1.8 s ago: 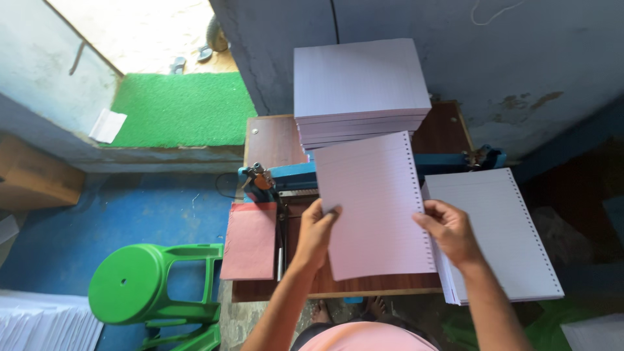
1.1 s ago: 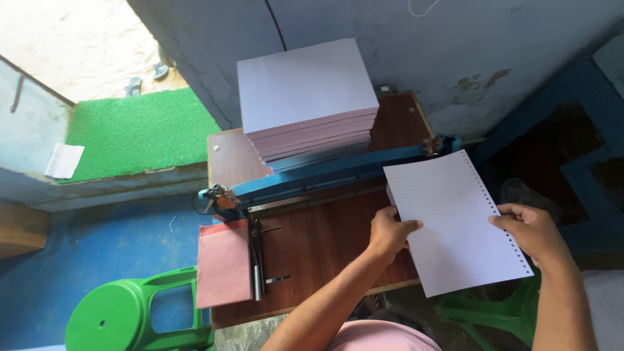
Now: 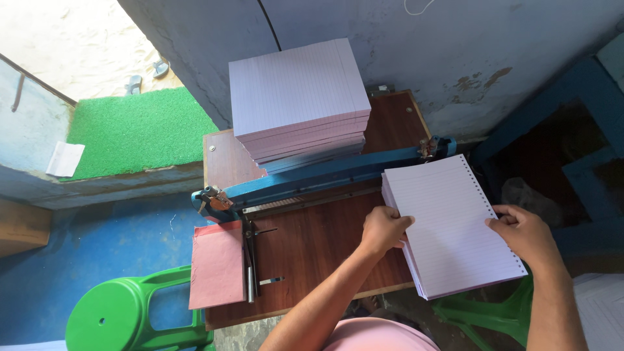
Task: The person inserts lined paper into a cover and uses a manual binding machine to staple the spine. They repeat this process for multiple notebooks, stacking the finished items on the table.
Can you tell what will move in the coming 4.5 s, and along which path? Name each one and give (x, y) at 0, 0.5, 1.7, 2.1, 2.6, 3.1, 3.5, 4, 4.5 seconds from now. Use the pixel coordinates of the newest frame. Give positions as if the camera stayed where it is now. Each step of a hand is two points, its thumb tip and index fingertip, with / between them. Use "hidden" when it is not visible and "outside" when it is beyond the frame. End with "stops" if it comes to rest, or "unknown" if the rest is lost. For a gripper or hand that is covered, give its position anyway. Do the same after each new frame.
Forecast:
hole-punched lined paper sheets: (453, 226) (451, 225) (423, 234) stops
left hand: (411, 219)/(407, 226) (419, 224)/(401, 221) (397, 221)/(373, 220) (363, 213)/(353, 211) (345, 215)/(333, 210) (341, 214)/(333, 209) (343, 210)/(350, 206) (344, 211)/(349, 208) (331, 182)/(337, 178)
right hand: (486, 224)/(496, 213) (486, 198)/(490, 202) (463, 183)/(488, 159) (348, 118)/(349, 104) (331, 112)/(333, 103) (332, 107)/(334, 103) stops

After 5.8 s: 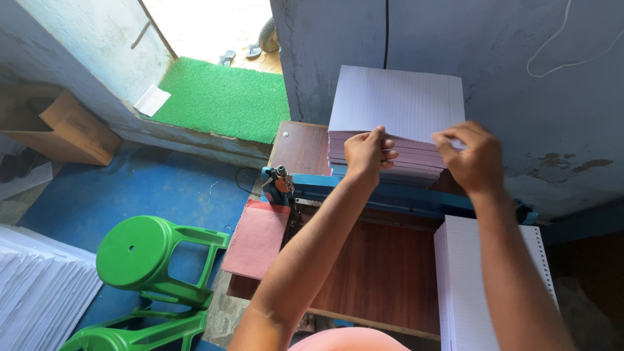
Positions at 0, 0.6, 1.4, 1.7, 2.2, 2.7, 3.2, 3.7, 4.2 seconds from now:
bundle of lined paper sheets: (398, 105) (388, 127) (382, 161) (364, 204) (351, 256) (353, 252) (351, 243) stops
left hand: (380, 128)/(387, 137) (369, 156)/(377, 166) (334, 182)/(341, 190) (316, 229)/(324, 229) (314, 273)/(321, 278) (320, 267)/(326, 270) (320, 255)/(328, 258) (314, 255)/(320, 256) (321, 261)/(319, 264)
right hand: (437, 134)/(441, 137) (449, 154)/(449, 158) (438, 206)/(432, 197) (415, 252)/(410, 242) (395, 293)/(392, 288) (395, 284)/(392, 280) (392, 268)/(394, 260) (386, 267)/(389, 258) (380, 261)/(395, 252)

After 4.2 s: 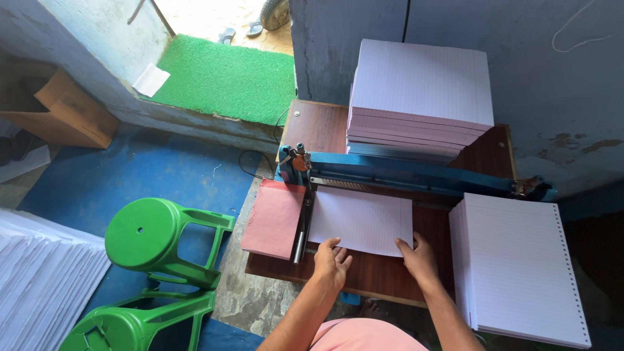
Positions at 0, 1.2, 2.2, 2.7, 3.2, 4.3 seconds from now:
bundle of lined paper sheets: (362, 221) (363, 223) (362, 223) (362, 221) (363, 224) (412, 200)
left hand: (337, 240)/(333, 243) (331, 247)/(338, 246) (333, 247)/(338, 247) (332, 245)/(337, 245) (333, 251)/(337, 250) (366, 212)/(373, 201)
right hand: (396, 240)/(410, 231) (381, 246)/(405, 231) (383, 243)/(411, 230) (388, 236)/(407, 228) (407, 237)/(403, 238) (424, 230)/(431, 218)

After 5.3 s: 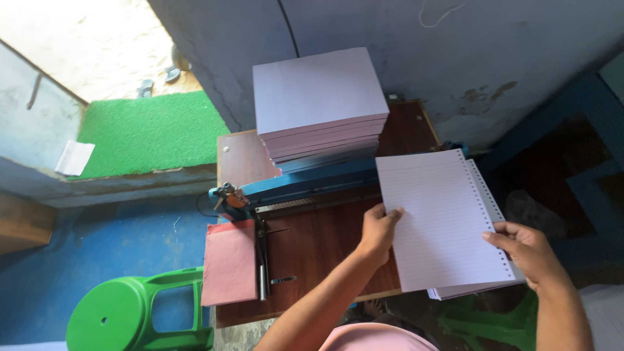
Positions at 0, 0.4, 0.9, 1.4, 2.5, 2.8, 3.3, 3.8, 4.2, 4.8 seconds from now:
bundle of lined paper sheets: (444, 220) (461, 231) (462, 231) (463, 231) (458, 229) (458, 229) (452, 227) stops
left hand: (400, 209)/(402, 208) (425, 219)/(423, 218) (415, 216)/(416, 218) (416, 215)/(416, 217) (442, 218)/(410, 207) (436, 216)/(416, 209) (394, 207)/(381, 205) (363, 211)/(361, 208) (353, 210)/(354, 206) (356, 194)/(360, 193)
right hand: (486, 235)/(484, 232) (502, 242)/(505, 238) (507, 242)/(512, 231) (503, 242)/(515, 235) (493, 207)/(492, 212) (493, 207)/(488, 214) (470, 167)/(481, 145) (380, 117)/(376, 105) (378, 108)/(377, 99) (379, 109)/(378, 100)

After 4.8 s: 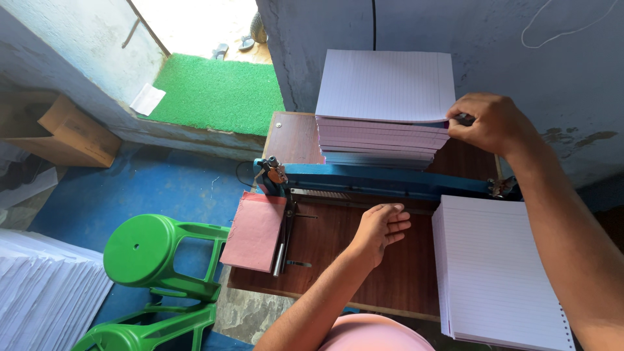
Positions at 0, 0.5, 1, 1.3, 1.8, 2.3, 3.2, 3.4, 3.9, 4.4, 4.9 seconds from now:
left hand: (398, 206)/(403, 206) (351, 161)/(354, 160) (311, 122)/(313, 117) (314, 115)/(317, 112) (315, 113)/(317, 110) (319, 105)/(320, 107) (318, 118)/(319, 108) (312, 118)/(320, 107) (315, 116)/(321, 108) stops
right hand: (449, 126)/(451, 116) (446, 134)/(445, 120) (376, 125)/(379, 111) (369, 121)/(374, 114) (372, 120)/(375, 114) (373, 121)/(376, 117) (375, 109)/(375, 110) stops

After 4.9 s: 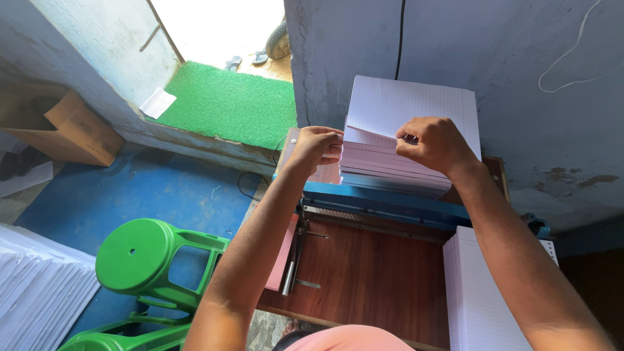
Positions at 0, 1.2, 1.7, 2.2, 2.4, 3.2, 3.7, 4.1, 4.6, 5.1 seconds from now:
lined sheets with printed cover: (412, 113) (412, 114) (411, 113) (418, 123) (409, 138) (362, 250) (374, 246) stops
left hand: (339, 136)/(342, 135) (349, 108)/(355, 117) (353, 106)/(360, 104) (359, 109)/(360, 98) (349, 130)/(348, 118) (318, 243)/(321, 237) (321, 243)/(325, 229) (322, 242)/(327, 236) stops
right hand: (401, 139)/(401, 139) (386, 148)/(398, 140) (431, 146)/(431, 138) (489, 125)/(493, 121) (472, 149)/(481, 148) (406, 253)/(405, 248) (428, 266)/(423, 249) (433, 265)/(425, 257) (435, 259)/(427, 254) (444, 259)/(442, 255)

